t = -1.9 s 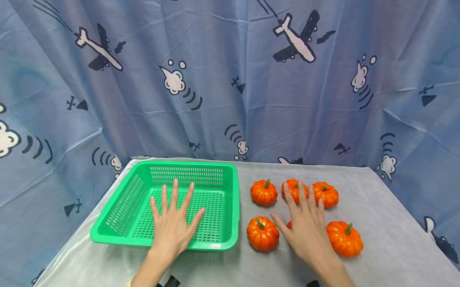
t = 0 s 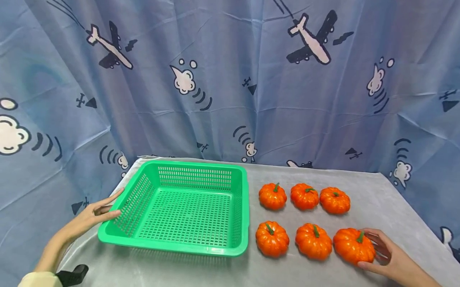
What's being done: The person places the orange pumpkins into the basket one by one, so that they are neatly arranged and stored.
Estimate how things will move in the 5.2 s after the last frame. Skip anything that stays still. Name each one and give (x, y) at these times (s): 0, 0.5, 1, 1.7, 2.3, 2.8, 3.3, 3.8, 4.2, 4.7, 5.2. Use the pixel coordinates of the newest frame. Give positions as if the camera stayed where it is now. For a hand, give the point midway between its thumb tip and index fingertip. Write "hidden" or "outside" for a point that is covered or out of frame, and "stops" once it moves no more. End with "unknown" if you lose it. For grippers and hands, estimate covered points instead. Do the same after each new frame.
small orange pumpkin: (354, 246) (373, 243) (385, 236) (371, 219) (343, 202) (320, 183) (298, 172) (279, 166) (255, 163) (231, 155) (207, 149)
right hand: (366, 242) (376, 236) (382, 227) (371, 213) (343, 197) (318, 179) (298, 170) (279, 164) (255, 159) (233, 152) (210, 146)

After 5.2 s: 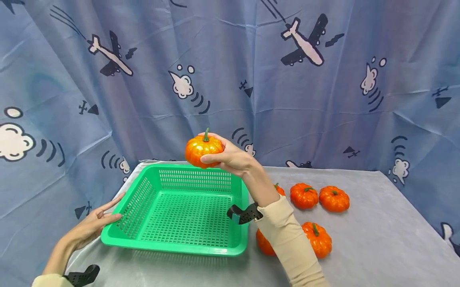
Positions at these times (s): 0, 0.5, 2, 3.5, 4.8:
small orange pumpkin: (204, 151) (181, 153) (162, 179) (159, 194) (163, 195)
right hand: (208, 148) (185, 149) (166, 178) (166, 191) (183, 157)

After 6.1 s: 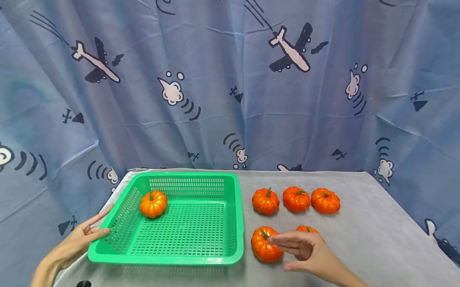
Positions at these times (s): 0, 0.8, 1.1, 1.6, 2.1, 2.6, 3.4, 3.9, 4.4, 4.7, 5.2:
small orange pumpkin: (308, 240) (308, 240) (308, 240) (304, 243) (301, 245) (300, 244) (323, 208) (319, 190) (300, 177) (280, 164) (237, 155)
right hand: (286, 250) (347, 230) (339, 226) (324, 223) (315, 236) (303, 240) (321, 204) (318, 184) (298, 171) (278, 159) (237, 151)

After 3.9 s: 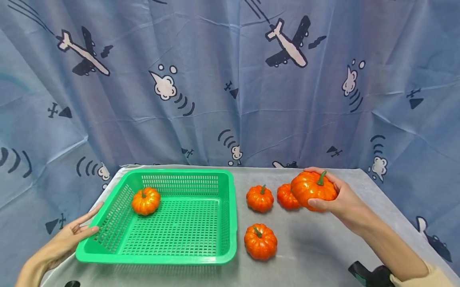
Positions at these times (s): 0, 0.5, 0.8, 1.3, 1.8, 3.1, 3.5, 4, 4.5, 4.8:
small orange pumpkin: (313, 191) (294, 177) (274, 164) (231, 154) (177, 146) (127, 218) (122, 236) (121, 237) (128, 239) (129, 239)
right hand: (312, 184) (293, 170) (272, 158) (230, 150) (178, 140) (130, 219) (126, 238) (126, 238) (134, 242) (135, 241)

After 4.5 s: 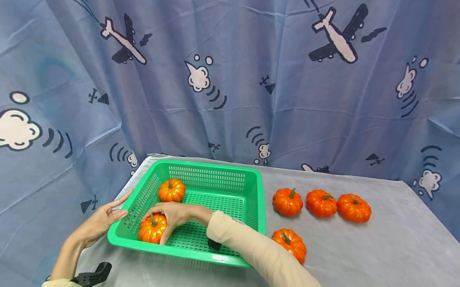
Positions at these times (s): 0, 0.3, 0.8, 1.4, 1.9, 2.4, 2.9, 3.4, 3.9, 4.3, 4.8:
right hand: (160, 233) (160, 232) (158, 216) (173, 177) (213, 208) (287, 236) (326, 256) (324, 257) (311, 253) (295, 245) (288, 247)

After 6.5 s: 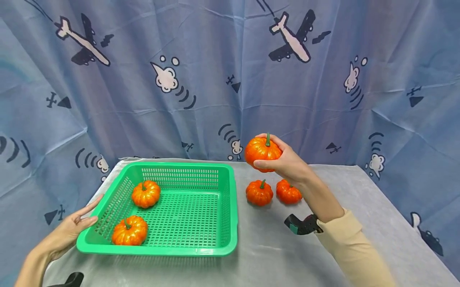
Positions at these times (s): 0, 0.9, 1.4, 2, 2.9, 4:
small orange pumpkin: (263, 154) (184, 143) (168, 151) (169, 168) (172, 193) (178, 194)
right hand: (262, 151) (187, 137) (171, 148) (169, 168) (177, 196) (173, 167)

